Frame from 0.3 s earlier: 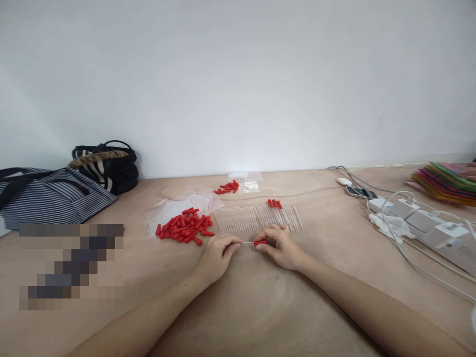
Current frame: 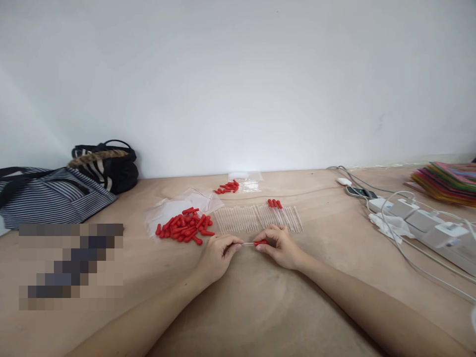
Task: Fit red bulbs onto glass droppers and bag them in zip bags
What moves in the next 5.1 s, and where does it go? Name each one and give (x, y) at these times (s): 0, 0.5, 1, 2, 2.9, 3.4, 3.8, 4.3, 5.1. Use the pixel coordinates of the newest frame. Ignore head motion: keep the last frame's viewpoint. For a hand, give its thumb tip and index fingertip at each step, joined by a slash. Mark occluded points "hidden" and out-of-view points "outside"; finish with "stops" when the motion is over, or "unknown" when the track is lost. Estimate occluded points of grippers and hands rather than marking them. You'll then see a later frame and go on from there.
red rubber bulb: (260, 243) (260, 243) (259, 244) (284, 200) (296, 206) stops
glass dropper tube: (245, 244) (246, 244) (245, 244) (293, 206) (303, 217) stops
red rubber bulb: hidden hidden hidden hidden hidden (208, 232) (216, 229) (232, 242) (231, 247)
glass dropper tube: hidden hidden hidden hidden hidden (290, 207) (249, 236) (247, 240) (247, 247)
left hand: (239, 244)/(244, 247) (241, 246)/(245, 249) (240, 246)/(245, 248) (243, 248)/(242, 239) (243, 250)/(243, 251) (211, 233)/(211, 233) (218, 231)/(220, 233) (235, 245)/(235, 235) (239, 249)/(240, 242)
right hand: (257, 247)/(255, 248) (255, 248)/(255, 248) (252, 249)/(253, 249) (280, 202)/(279, 200) (297, 217)/(299, 222) (291, 209)/(291, 217) (261, 239)/(252, 230) (255, 243)/(247, 243) (254, 250)/(244, 248)

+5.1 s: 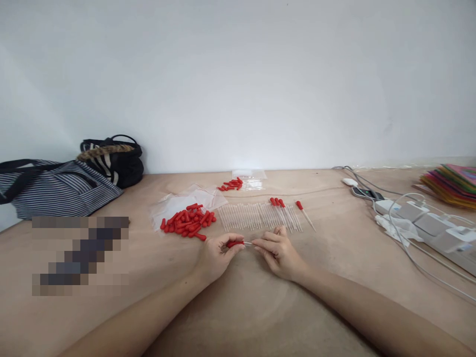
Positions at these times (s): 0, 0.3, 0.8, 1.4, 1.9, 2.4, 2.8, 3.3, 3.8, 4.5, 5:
red rubber bulb: (235, 243) (236, 246) (237, 248) (290, 198) (295, 204) stops
glass dropper tube: (251, 244) (251, 247) (252, 248) (300, 206) (300, 214) (300, 215) stops
red rubber bulb: (201, 236) (201, 236) (201, 236) (200, 236) (200, 236) (229, 239) (238, 241) (235, 235) (236, 237) (237, 243) (237, 245)
glass dropper tube: hidden hidden hidden hidden hidden hidden (289, 207) (256, 232) (251, 239) (251, 243) (251, 245)
left hand: (242, 245)/(243, 239) (243, 250)/(244, 243) (246, 252)/(248, 245) (220, 237)/(222, 227) (201, 238)/(206, 237) (229, 240)/(232, 241) (240, 244)/(244, 240) (238, 238)/(232, 235) (242, 241)/(237, 229) (246, 247)/(243, 239) (247, 250)/(244, 241)
right hand: (257, 247)/(247, 245) (260, 249)/(248, 248) (257, 251)/(247, 250) (299, 208)/(292, 204) (300, 212)/(297, 213) (298, 216)/(299, 223) (291, 210)/(292, 216) (266, 235)/(260, 238) (258, 244)/(253, 246) (265, 245)/(254, 245) (262, 246)/(253, 249)

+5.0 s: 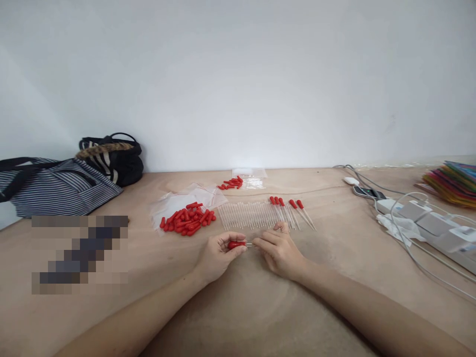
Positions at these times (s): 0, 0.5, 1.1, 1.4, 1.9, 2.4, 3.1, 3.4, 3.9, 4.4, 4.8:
red rubber bulb: (237, 244) (239, 240) (295, 205) stops
glass dropper tube: (251, 244) (253, 240) (300, 214) hidden hidden hidden (304, 219) stops
red rubber bulb: hidden hidden hidden (205, 223) (209, 216) (241, 245) (236, 236) (237, 236) (239, 241) (239, 245) (240, 245)
glass dropper tube: hidden hidden hidden hidden hidden (288, 209) (255, 233) (253, 235) (253, 241) stops
left hand: (247, 249)/(244, 240) (244, 250)/(243, 230) (209, 226)/(207, 224) (211, 224)/(207, 220) (213, 216)/(213, 214) (239, 248)/(241, 244) (242, 239)/(244, 237) (243, 237)/(245, 234) (244, 244)/(248, 240) (246, 248)/(250, 243) (248, 247)/(253, 243)
right hand: (263, 245)/(253, 248) (261, 240)/(255, 242) (298, 211)/(299, 214) (298, 212)/(299, 216) (297, 217)/(299, 224) (291, 210)/(291, 212) (265, 233)/(260, 236) (262, 237)/(257, 239) (265, 244)/(259, 246) (263, 245)/(256, 246) (262, 243)/(254, 244)

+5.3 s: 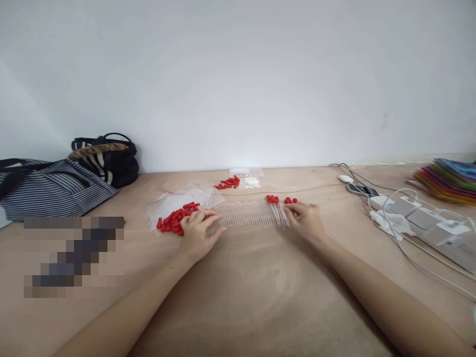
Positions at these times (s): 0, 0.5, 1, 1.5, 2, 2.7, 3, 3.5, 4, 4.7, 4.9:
red rubber bulb: hidden hidden (203, 217) (210, 212) (230, 244) (234, 233) (234, 233) (232, 237) (233, 240) (236, 246) (234, 247)
glass dropper tube: hidden hidden hidden (285, 213) (264, 215) (257, 226) (250, 232) (248, 238) (249, 240) (251, 245) (251, 246)
left hand: (223, 227)/(222, 218) (210, 222)/(208, 219) (207, 218)/(204, 212) (210, 215)/(212, 213) (228, 239)/(240, 233) (236, 237)/(239, 233) (238, 238)/(241, 233) (238, 238)/(240, 234) (240, 242)/(240, 236) (243, 248)/(245, 244) (244, 250)/(246, 246)
right hand: (286, 209)/(282, 211) (292, 209)/(292, 216) (290, 210)/(290, 216) (290, 210)/(291, 217) (275, 221)/(268, 219) (263, 230)/(257, 230) (256, 236)/(250, 235) (254, 243)/(249, 243) (259, 242)/(251, 243) (257, 245)/(250, 246) (255, 246)/(248, 247)

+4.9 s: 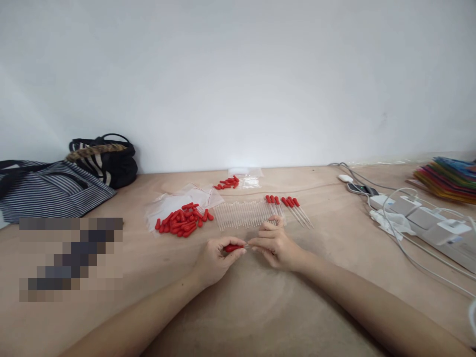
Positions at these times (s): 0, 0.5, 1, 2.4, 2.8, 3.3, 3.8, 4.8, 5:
red rubber bulb: (234, 248) (234, 247) (233, 244) (285, 203) stops
glass dropper tube: (250, 247) (250, 245) (249, 243) hidden hidden hidden (290, 216) stops
red rubber bulb: hidden hidden hidden hidden hidden hidden (200, 218) (234, 240) (235, 235)
glass dropper tube: hidden hidden hidden hidden hidden (273, 220) (251, 239) (258, 244) (256, 235)
left hand: (243, 251)/(245, 247) (243, 250)/(244, 247) (245, 247)/(244, 245) (201, 220)/(201, 218) (208, 218)/(204, 213) (209, 218)/(202, 216) (204, 219)/(202, 217) (237, 242)/(238, 244) (237, 238)/(239, 237)
right hand: (254, 247)/(247, 248) (255, 246)/(248, 246) (252, 245)/(246, 246) (286, 214)/(285, 221) (284, 213)/(286, 222) (276, 221)/(277, 228) (261, 244)/(265, 247) (263, 242)/(266, 242) (262, 235)/(263, 239)

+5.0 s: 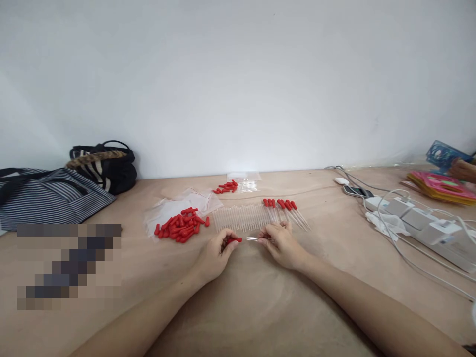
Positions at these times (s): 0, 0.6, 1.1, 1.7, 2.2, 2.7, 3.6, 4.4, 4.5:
red rubber bulb: (234, 239) (234, 241) (235, 248) (234, 252) (234, 247) (233, 251) (233, 248) (292, 196) (296, 201)
glass dropper tube: (255, 239) (248, 242) (250, 247) (250, 250) (251, 244) (250, 246) (250, 244) (302, 207) (305, 211)
left hand: (236, 242)/(238, 241) (241, 241)/(239, 238) (242, 250)/(243, 245) (243, 254)/(246, 249) (241, 252)/(243, 246) (243, 254)/(244, 248) (241, 250)/(242, 247) (218, 232)/(217, 229) (215, 231)/(216, 229)
right hand: (261, 239)/(261, 243) (252, 244)/(250, 250) (257, 247)/(251, 252) (253, 249)/(246, 253) (260, 245)/(256, 248) (257, 245)/(251, 249) (257, 243)/(256, 252) (303, 208)/(302, 214) (307, 212)/(306, 218)

